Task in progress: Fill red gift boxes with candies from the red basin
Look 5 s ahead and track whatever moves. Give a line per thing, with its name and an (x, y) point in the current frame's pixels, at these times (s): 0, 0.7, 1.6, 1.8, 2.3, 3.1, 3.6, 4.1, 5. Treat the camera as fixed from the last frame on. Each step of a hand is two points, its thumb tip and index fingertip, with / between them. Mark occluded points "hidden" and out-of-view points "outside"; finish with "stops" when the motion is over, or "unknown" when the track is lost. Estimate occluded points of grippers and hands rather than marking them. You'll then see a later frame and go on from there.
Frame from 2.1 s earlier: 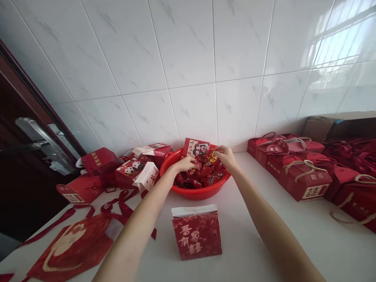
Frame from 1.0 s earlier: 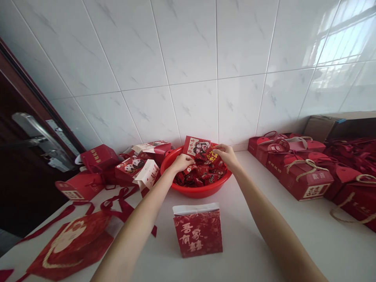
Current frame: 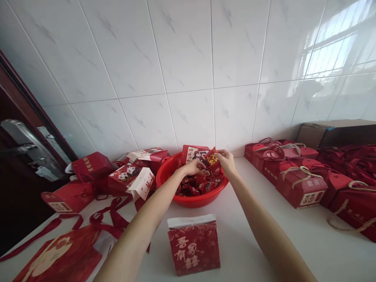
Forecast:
left hand: (205, 176)/(206, 171) (206, 158)/(204, 154) (195, 188)/(194, 183) (200, 185)/(203, 186) (204, 185)/(212, 177) (208, 183)/(213, 177) (213, 177)/(214, 175) (204, 174)/(209, 171) (211, 192)/(221, 171)
right hand: (214, 153)/(215, 153) (206, 153)/(210, 154) (211, 151)/(213, 153) stops

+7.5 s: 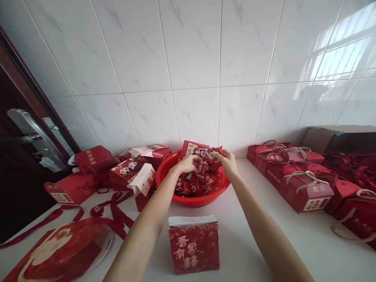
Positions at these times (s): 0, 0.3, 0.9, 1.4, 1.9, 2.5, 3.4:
small dark red wrapped candy: (200, 166) (200, 163) (200, 157) (201, 154) (199, 154) (204, 155) (203, 156)
left hand: (197, 173)/(203, 162) (196, 170)/(202, 158) (197, 161)/(200, 151) (199, 159)/(199, 149) (197, 157)/(198, 147) (206, 158)/(206, 153) (207, 162)/(206, 154)

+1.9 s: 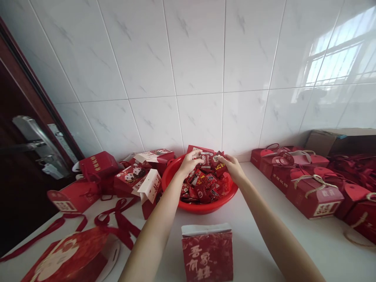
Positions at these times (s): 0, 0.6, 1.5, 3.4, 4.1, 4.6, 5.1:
left hand: (204, 162)/(204, 152) (213, 163)/(212, 158) (214, 166)/(212, 158) (194, 187)/(192, 183) stops

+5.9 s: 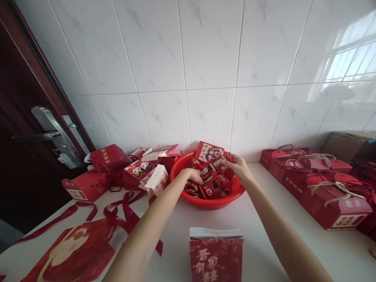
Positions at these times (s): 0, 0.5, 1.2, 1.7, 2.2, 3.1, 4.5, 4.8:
left hand: (199, 186)/(201, 184) (201, 184)/(206, 183) (204, 177)/(209, 177) (204, 177)/(209, 176) (204, 173)/(209, 174) (201, 167)/(206, 164) (209, 168)/(211, 160) (210, 170)/(212, 161)

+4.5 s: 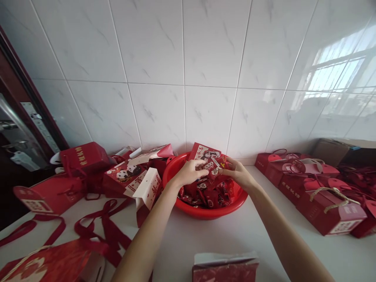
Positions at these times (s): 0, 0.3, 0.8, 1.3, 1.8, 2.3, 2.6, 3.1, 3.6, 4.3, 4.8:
bunch of red candy packets: (217, 168) (217, 169) (219, 169) (217, 168) (217, 169) (220, 166) (221, 165) (224, 166) stops
left hand: (208, 172)/(210, 163) (209, 175)/(210, 164) (208, 171)/(209, 161) (204, 168)/(206, 164) (210, 170)/(208, 172) (197, 159)/(200, 162) (189, 167)/(190, 169) (189, 177)/(189, 174) (194, 179)/(198, 177) (191, 180)/(198, 173) (194, 193)/(203, 182)
right hand: (218, 170)/(215, 161) (218, 169)/(216, 161) (217, 170)/(215, 161) (217, 168)/(216, 161) (216, 168)/(214, 162) (220, 166)/(219, 162) (222, 164)/(222, 162) (224, 165)/(222, 161) stops

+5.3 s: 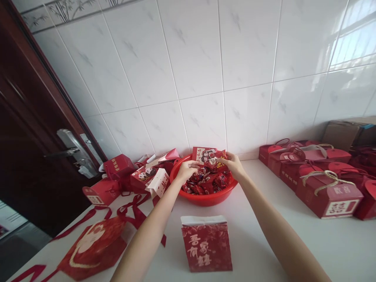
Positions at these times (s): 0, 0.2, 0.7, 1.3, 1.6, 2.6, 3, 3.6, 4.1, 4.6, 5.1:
left hand: (195, 173)/(200, 164) (192, 174)/(198, 168) (200, 186)/(207, 179) (200, 164)/(200, 167) (205, 167)/(205, 165) (194, 167)/(199, 160) (190, 170)/(195, 164) (197, 182)/(197, 176) (204, 169)/(203, 160) (198, 160)/(202, 161) (195, 167)/(197, 160)

